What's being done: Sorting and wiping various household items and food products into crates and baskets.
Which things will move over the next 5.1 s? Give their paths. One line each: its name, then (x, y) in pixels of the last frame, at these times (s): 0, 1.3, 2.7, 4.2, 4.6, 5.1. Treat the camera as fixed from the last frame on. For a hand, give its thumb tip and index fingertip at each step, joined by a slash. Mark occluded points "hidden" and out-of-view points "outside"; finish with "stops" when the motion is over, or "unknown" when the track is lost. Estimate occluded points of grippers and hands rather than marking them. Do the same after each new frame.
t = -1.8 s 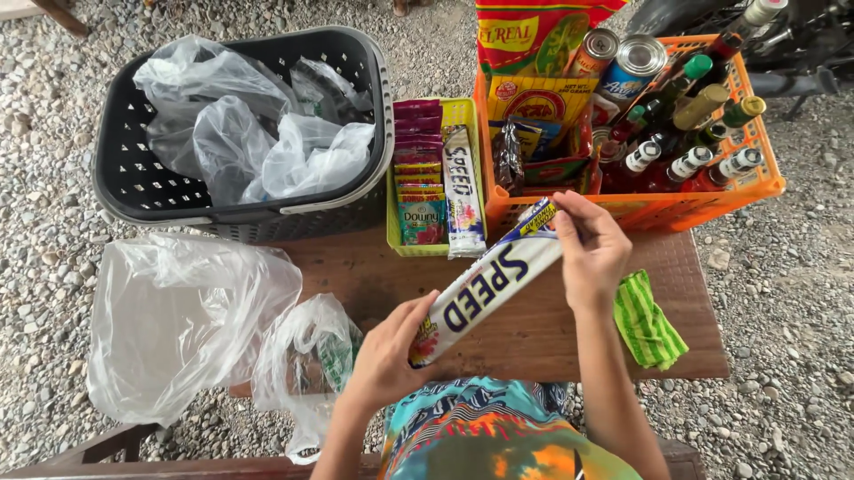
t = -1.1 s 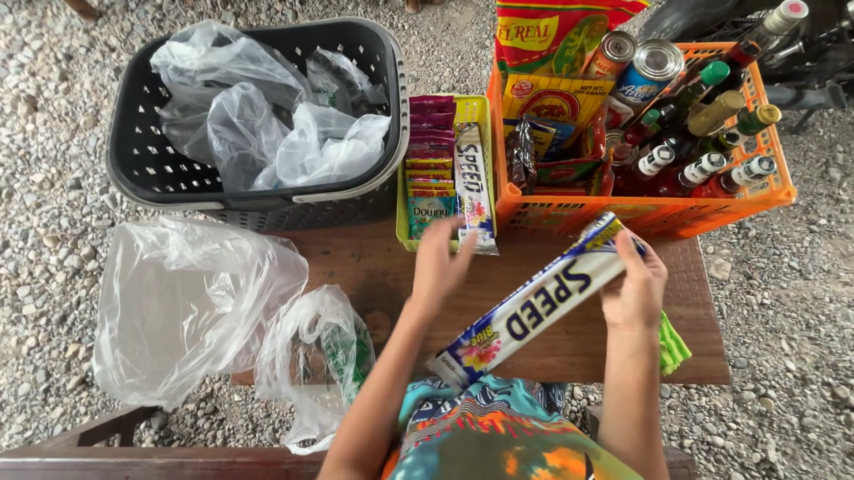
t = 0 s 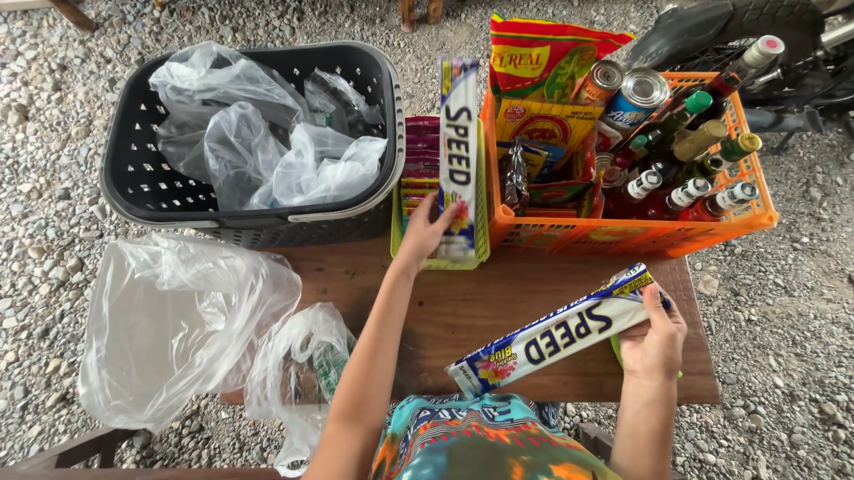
white Speed detergent bar pack: (558, 335) (555, 333) (506, 329) (503, 336) stops
white Speed detergent bar pack: (458, 157) (466, 157) (440, 310) (495, 298) (490, 302) (488, 299)
left hand: (457, 203)/(448, 193) (468, 222)/(452, 213) (397, 324)/(387, 325) (484, 289)/(486, 287) (475, 292)/(467, 265) (494, 307)/(485, 287)
right hand: (656, 289)/(648, 286) (647, 293)/(638, 286) (579, 293)/(572, 295) (520, 293)/(521, 279) (510, 283)/(509, 265) (513, 280)/(517, 257)

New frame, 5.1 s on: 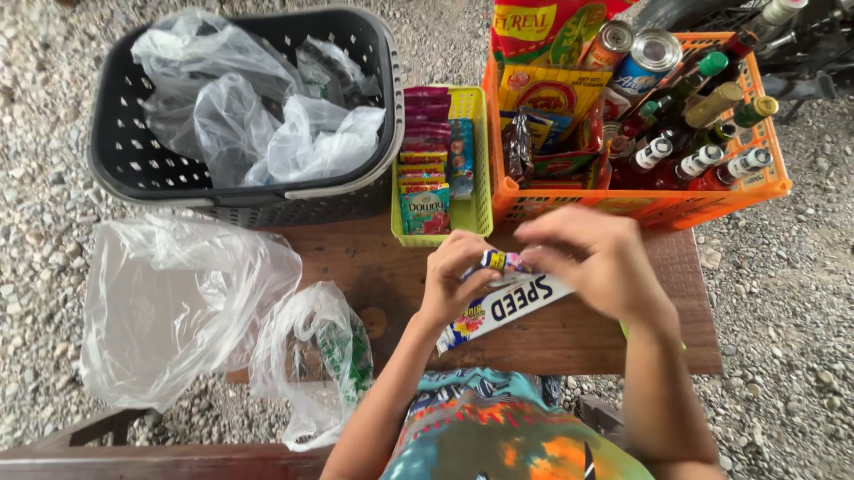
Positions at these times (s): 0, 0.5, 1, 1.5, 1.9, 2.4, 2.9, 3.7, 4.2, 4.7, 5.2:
white Speed detergent bar pack: (512, 304) (512, 304) (512, 304) (512, 304) (512, 304) (512, 304) (512, 304) (512, 304) (511, 303) (507, 312) (478, 272)
white Speed detergent bar pack: (502, 263) (522, 287) (515, 251) (454, 123) (444, 148) (442, 146) (460, 163) (461, 168) (450, 163) stops
left hand: (504, 275)/(494, 255) (510, 315)/(502, 321) (469, 232)/(470, 217) (443, 86)/(442, 83) (432, 112)/(431, 116) (435, 117)/(429, 117) (448, 144)/(441, 122) (477, 148)/(473, 107) (476, 343)/(468, 295) (451, 339)/(459, 298) (446, 273)/(416, 229)
right hand: (526, 244)/(529, 221) (552, 287)/(557, 266) (631, 310)/(617, 293) (475, 215)/(475, 202) (445, 224)/(481, 187) (432, 236)/(465, 190) (450, 269)/(448, 249) (550, 280)/(552, 265) (569, 283)/(575, 268) (579, 289)/(576, 290) (563, 334)/(555, 320)

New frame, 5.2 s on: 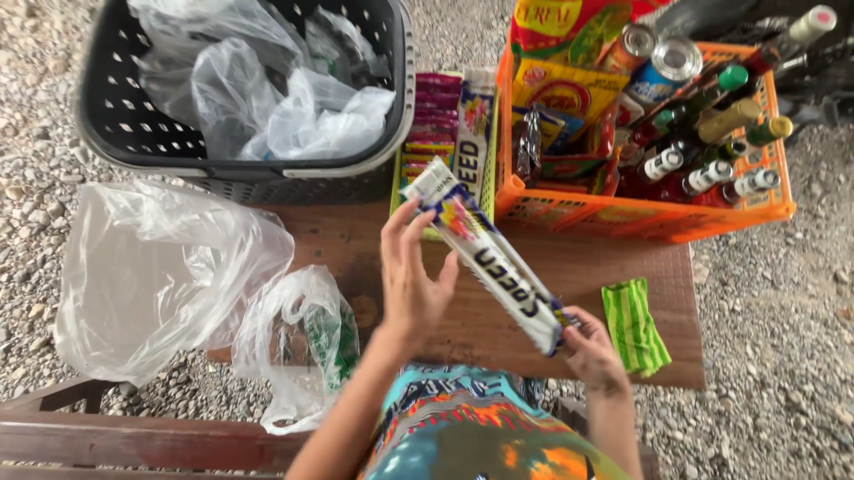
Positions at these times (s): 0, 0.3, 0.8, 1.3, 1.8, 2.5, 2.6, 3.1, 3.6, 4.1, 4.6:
white Speed detergent bar pack: (491, 261) (465, 254) (478, 192) (460, 129) (475, 153) (478, 155) (479, 156) (483, 149) stops
left hand: (462, 260)/(439, 212) (455, 252)/(415, 230) (480, 263)/(475, 237) (466, 183)/(463, 171) (468, 211)/(458, 184) (453, 205)/(453, 207) (455, 202)/(455, 204) (452, 237)/(454, 234) (459, 241)/(464, 226) (544, 202)/(505, 178) (540, 186)/(519, 156)
right hand: (566, 330)/(559, 316) (520, 321)/(515, 312) (493, 283)/(489, 268) (496, 291)/(491, 275) (504, 281)/(499, 267) (510, 289)/(505, 277) (515, 289)/(511, 276) (574, 328)/(572, 313) (655, 331)/(658, 318) (808, 238)/(805, 230) (771, 199)/(766, 178)

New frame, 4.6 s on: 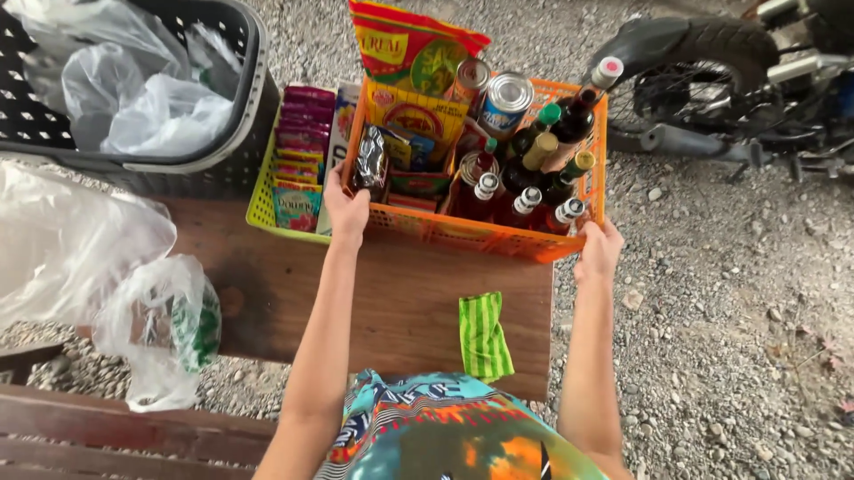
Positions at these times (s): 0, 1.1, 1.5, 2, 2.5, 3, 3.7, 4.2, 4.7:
green striped cloth: (484, 336) (484, 336) (484, 336) (496, 315) (502, 260) (489, 326) (467, 360) (455, 290) (470, 312)
red Kulafu bottle with white cap: (476, 200) (476, 200) (476, 200) (482, 207) (466, 226) (454, 294) (457, 326) (427, 251) (446, 293)
left hand: (365, 187)/(349, 158) (370, 196)/(353, 167) (408, 198)/(389, 181) (495, 194)/(488, 175) (441, 191)/(460, 174) (435, 209)/(470, 223) (469, 326)/(460, 291) (397, 185)/(398, 201) (461, 251)/(449, 259)
right hand: (584, 226)/(583, 206) (591, 227)/(589, 207) (556, 260)/(585, 246) (502, 310)/(507, 276) (487, 266)/(508, 233) (468, 277)/(446, 276) (481, 293)/(455, 295) (423, 332)/(432, 298) (421, 315)/(470, 264)

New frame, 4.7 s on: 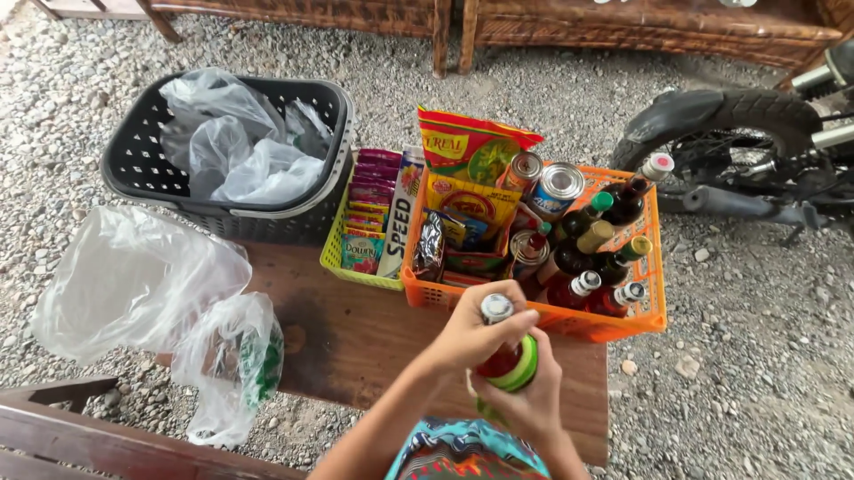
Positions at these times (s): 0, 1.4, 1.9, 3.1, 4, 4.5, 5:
green striped cloth: (518, 367) (567, 339) (624, 357) (639, 337) (605, 301) (639, 328) (578, 286)
red Kulafu bottle with white cap: (499, 347) (532, 361) (550, 397) (559, 378) (568, 348) (578, 385) (567, 349)
left hand: (524, 307)/(512, 315) (520, 423)/(504, 371) (503, 405)/(552, 418) (552, 417)/(570, 385) (578, 398)/(552, 356) (536, 407)/(604, 416) (576, 404)/(576, 385)
right hand: (479, 369)/(526, 319) (573, 327)/(565, 312) (639, 329)/(627, 325) (668, 322)/(662, 313) (595, 281)/(608, 268) (671, 313)/(659, 303) (576, 271)/(568, 258)

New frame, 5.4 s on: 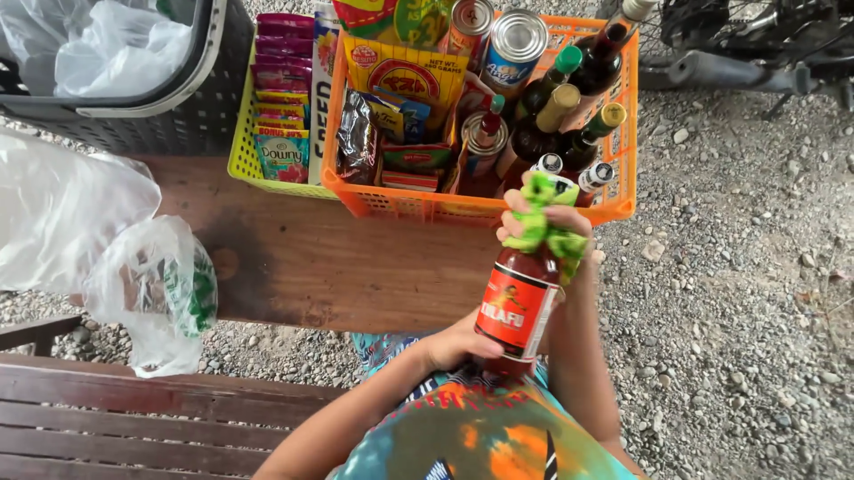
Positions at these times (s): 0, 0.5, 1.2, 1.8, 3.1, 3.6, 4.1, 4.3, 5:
green striped cloth: (547, 224) (531, 220) (500, 272) (591, 264) (452, 350) (477, 286) (504, 295) (521, 332) (502, 316)
red Kulafu bottle with white cap: (520, 296) (510, 294) (487, 223) (536, 332) (479, 328) (440, 264) (472, 284) (487, 319) (457, 262)
left hand: (501, 353)/(525, 321) (485, 344)/(521, 325) (461, 250)/(483, 255) (501, 341)/(534, 349) (413, 243)/(447, 245) (396, 197)/(406, 224) (466, 223)/(461, 245) (490, 233)/(482, 251) (410, 194)/(416, 215)
right hand: (551, 211)/(530, 186) (536, 207)/(518, 194) (469, 304)/(502, 249) (627, 261)/(596, 234) (515, 316)/(468, 305) (451, 337)/(477, 270) (458, 330)/(499, 249) (509, 344)/(478, 290) (514, 275)/(487, 263)

